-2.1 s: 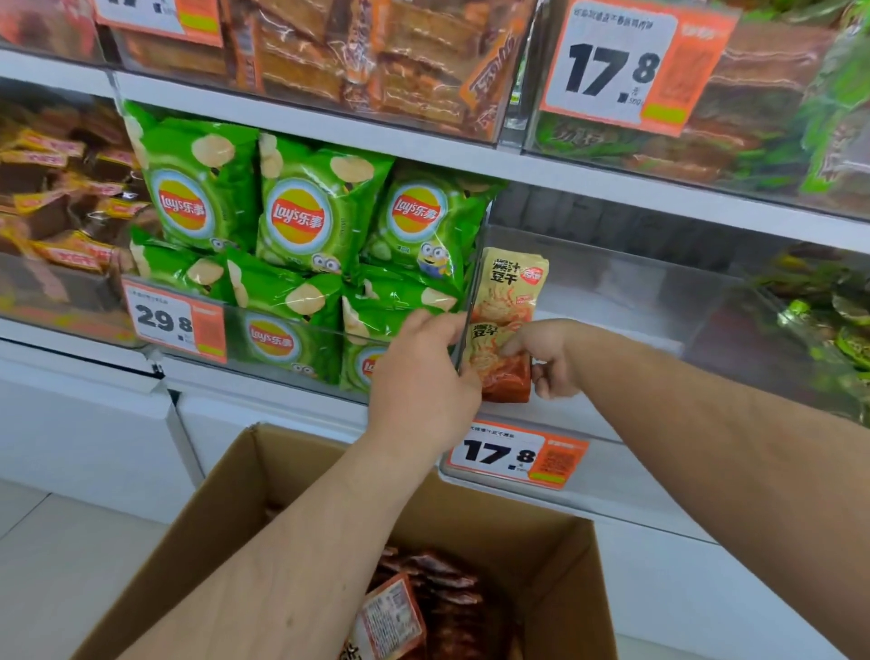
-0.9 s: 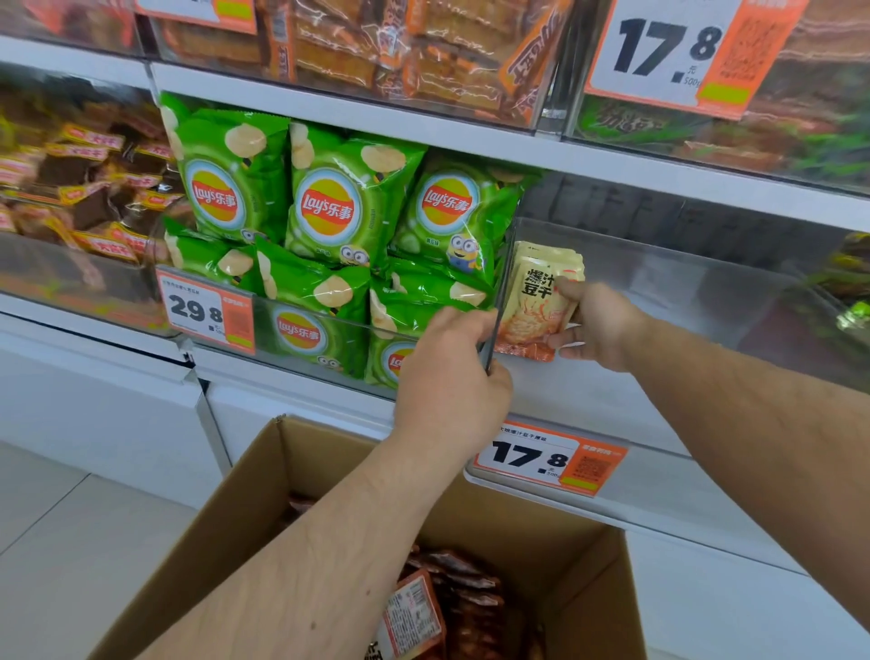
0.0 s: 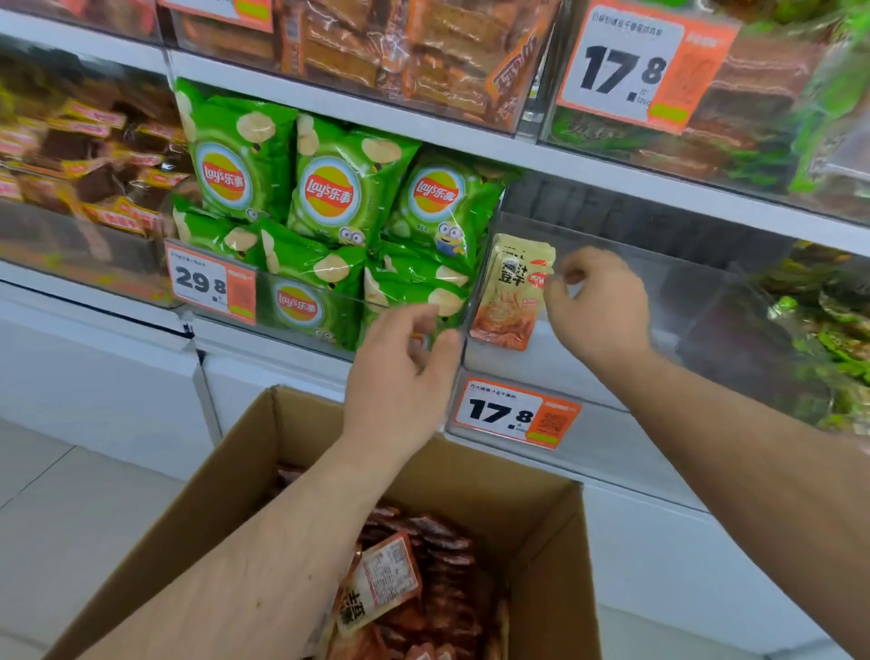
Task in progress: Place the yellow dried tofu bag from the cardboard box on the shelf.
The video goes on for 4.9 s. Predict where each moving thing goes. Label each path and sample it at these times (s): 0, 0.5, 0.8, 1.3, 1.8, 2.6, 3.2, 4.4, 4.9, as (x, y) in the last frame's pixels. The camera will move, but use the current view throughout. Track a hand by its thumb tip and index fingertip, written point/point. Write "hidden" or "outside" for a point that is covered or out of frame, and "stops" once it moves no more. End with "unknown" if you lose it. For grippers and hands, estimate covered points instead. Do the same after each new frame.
yellow dried tofu bag: hidden outside outside (353, 626) (339, 641) (401, 571) hidden hidden hidden
yellow dried tofu bag: hidden hidden hidden outside outside (439, 606) (465, 520) (514, 312) (510, 302)
left hand: (452, 327)/(447, 308) (375, 547)/(388, 540) (344, 578)/(352, 584) (370, 594)/(368, 622) (356, 628)/(358, 611) (426, 512)/(459, 544) (473, 481)/(482, 462) (474, 329)/(494, 281) (475, 329)/(495, 289)
right hand: (551, 273)/(557, 270) (401, 608)/(415, 625) outside (371, 652)/(374, 649) outside (454, 526)/(458, 534) (484, 454)/(514, 418) (505, 322)/(521, 319) (500, 312)/(506, 306)

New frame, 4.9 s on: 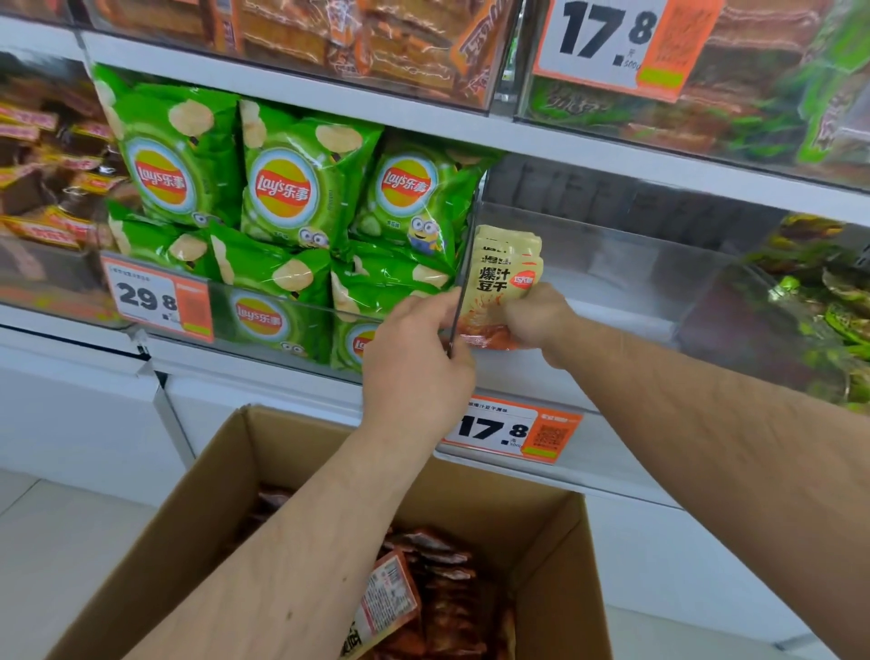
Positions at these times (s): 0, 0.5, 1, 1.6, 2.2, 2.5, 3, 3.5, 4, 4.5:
yellow dried tofu bag: hidden hidden hidden outside outside outside (279, 651) (269, 626) (316, 624) hidden
yellow dried tofu bag: hidden hidden hidden hidden (302, 600) (302, 600) (333, 614) (359, 626) (413, 570) (403, 557)
left hand: (458, 336)/(478, 289) (458, 333)/(478, 288) (464, 329)/(480, 288) (336, 514)/(352, 504) (249, 611)/(260, 628) (267, 632)/(282, 648) (298, 615)/(310, 622) (281, 601)/(288, 577) (313, 526)/(353, 551) (411, 545)/(419, 511)
right hand: (486, 311)/(492, 304) (485, 296)/(494, 313) (489, 307)/(506, 317) (400, 584)/(412, 590) (318, 649)/(325, 644) outside/(324, 623) outside/(323, 616) (352, 631)/(402, 607) (451, 586)/(432, 540) (501, 571)/(451, 507)

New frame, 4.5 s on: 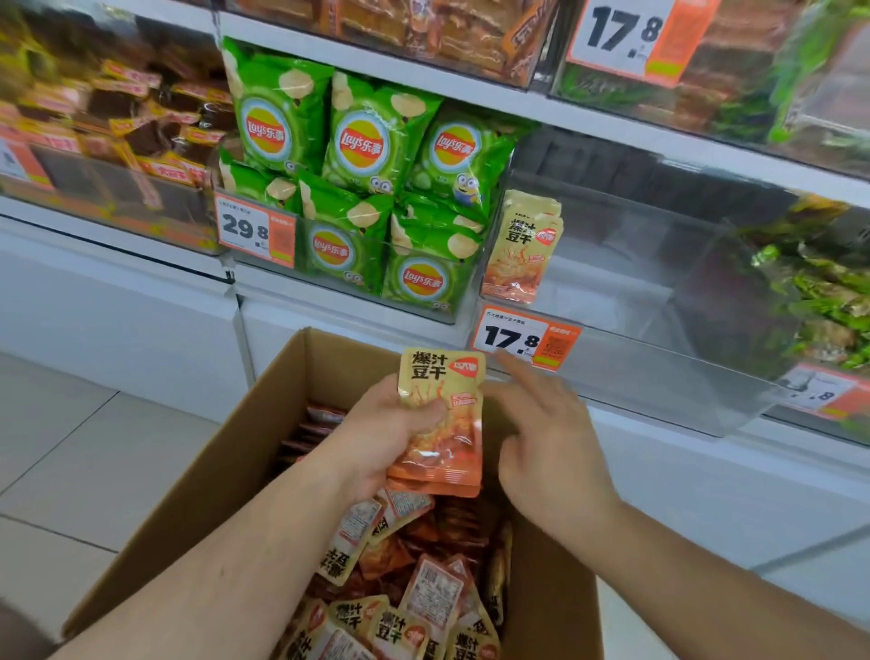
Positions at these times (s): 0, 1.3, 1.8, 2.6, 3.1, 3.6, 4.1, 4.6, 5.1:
yellow dried tofu bag: (440, 420) (582, 229) (521, 258) stops
yellow dried tofu bag: (348, 539) (348, 539) (348, 539) (348, 539) (348, 539) (348, 539) (338, 532) (371, 495) (347, 509)
left hand: (447, 412)/(452, 393) (506, 259)/(496, 235) (487, 268)/(494, 230) (489, 268)/(498, 231) (493, 266)/(499, 227) (370, 393)/(379, 384) (338, 451)/(344, 446) (374, 467)/(376, 489) (356, 499)/(354, 485)
right hand: (513, 424)/(480, 380) (580, 248)/(586, 236) (512, 268)/(525, 268) (511, 261)/(519, 273) (512, 253)/(533, 266) (404, 451)/(409, 448) (343, 540)/(376, 492) (393, 513)/(382, 492) (407, 636)/(418, 621)

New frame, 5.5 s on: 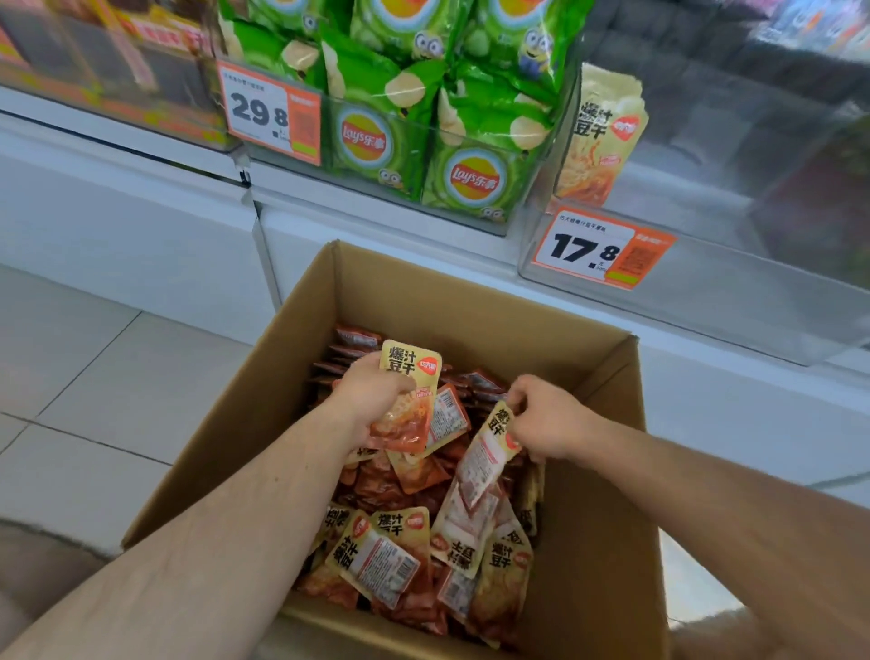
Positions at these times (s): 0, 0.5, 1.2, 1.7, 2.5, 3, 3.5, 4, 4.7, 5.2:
yellow dried tofu bag: (405, 397) (490, 379) hidden hidden hidden hidden hidden hidden hidden hidden
yellow dried tofu bag: (487, 455) (526, 402) (551, 357) (587, 327) (596, 165) (585, 163) (587, 163) (598, 156) stops
yellow dried tofu bag: (443, 419) (443, 419) (443, 419) (443, 419) (443, 419) (443, 419) (443, 419) (443, 419) (425, 425) (403, 419)
left hand: (414, 386)/(419, 372) (518, 341)/(532, 358) (541, 340)/(563, 313) (580, 302)/(589, 275) (560, 167)/(581, 131) (558, 169)/(581, 135) (563, 165)/(587, 128) (444, 299)/(454, 290) (402, 394)/(410, 396) (407, 414)/(403, 406)
right hand: (518, 426)/(503, 417) (561, 329)/(569, 352) (558, 361)/(553, 338) (585, 327)/(576, 320) (599, 177)/(599, 175) (586, 169)/(601, 181) (580, 181)/(584, 186) (506, 300)/(507, 300) (442, 429)/(458, 423) (459, 466)/(455, 438)

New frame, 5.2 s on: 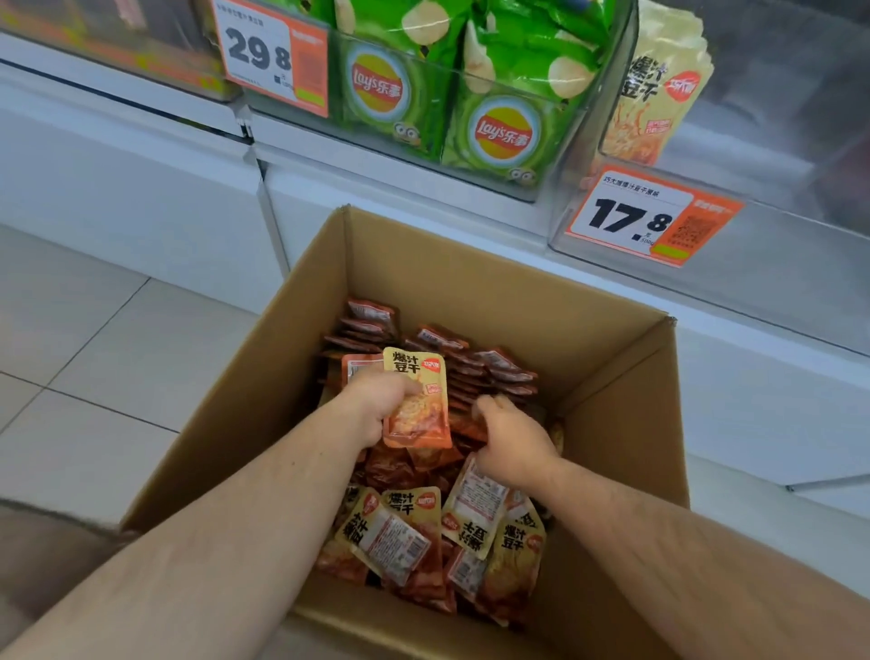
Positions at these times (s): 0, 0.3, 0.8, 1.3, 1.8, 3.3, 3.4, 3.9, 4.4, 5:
yellow dried tofu bag: (476, 506) (472, 503) (491, 444) (506, 358) (546, 316) (642, 123) (641, 122) (642, 117) (630, 168) (630, 168)
left hand: (420, 394)/(417, 384) (417, 396)/(420, 379) (419, 380)/(422, 362) (460, 288)/(518, 326) (542, 311)/(549, 273) (607, 117)/(616, 64) (607, 117)/(618, 66) (610, 118)/(625, 64) (550, 182)/(554, 144) (470, 363)/(480, 356)
right hand: (474, 448)/(470, 419) (478, 499)/(500, 454) (509, 436)/(507, 437) (558, 419)/(543, 384) (562, 320)/(578, 297) (625, 144)/(639, 156) (625, 136)/(649, 152) (628, 141)/(635, 155) (677, 109)/(697, 80) (473, 457)/(499, 453)

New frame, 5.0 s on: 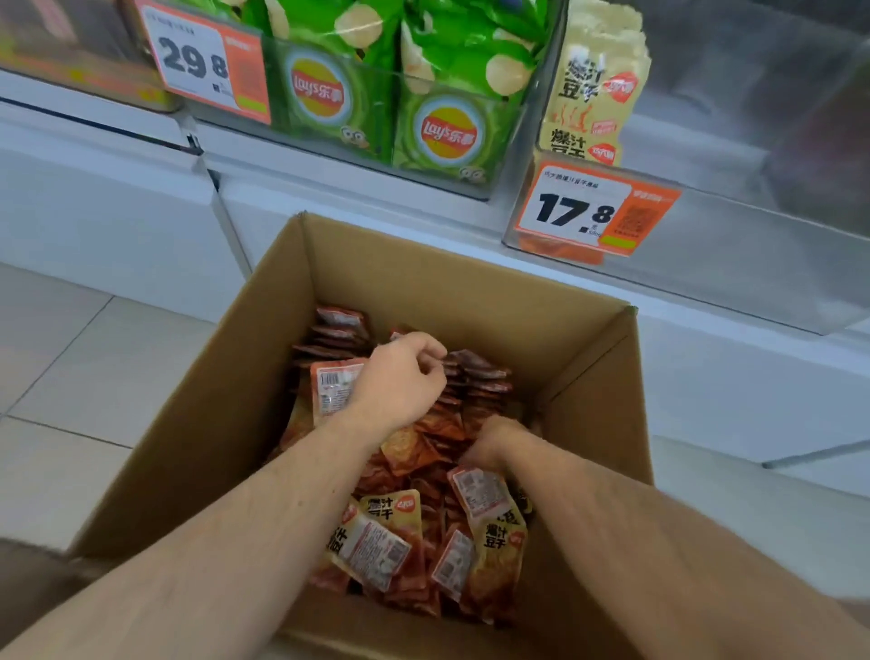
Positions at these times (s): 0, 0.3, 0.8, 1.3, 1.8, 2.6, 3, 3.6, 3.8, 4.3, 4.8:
yellow dried tofu bag: (485, 499) (467, 476) (427, 371) (316, 318) (336, 314) hidden hidden hidden hidden hidden hidden
yellow dried tofu bag: (336, 389) (336, 389) (336, 389) (342, 410) (418, 359) (485, 337) (551, 318) (751, 5) (630, 121) (616, 121) (593, 112)
left hand: (437, 364)/(447, 356) (425, 385)/(433, 376) (414, 360)/(428, 373) (316, 323)/(303, 297) (333, 323)/(332, 293) (480, 343)/(474, 299) (538, 319)/(546, 267) (575, 79)/(550, 36) (550, 102)/(578, 53) (544, 109)/(574, 49) (543, 116)/(576, 53)
right hand: (449, 458)/(476, 452) (442, 488)/(506, 444) (401, 410)/(457, 342) (337, 395)/(390, 366) (404, 361)/(423, 363) (559, 371)/(507, 329) (547, 325)/(541, 287) (724, 43)/(729, 29) (614, 158)/(610, 151) (602, 165)/(601, 151) (553, 176)/(576, 156)

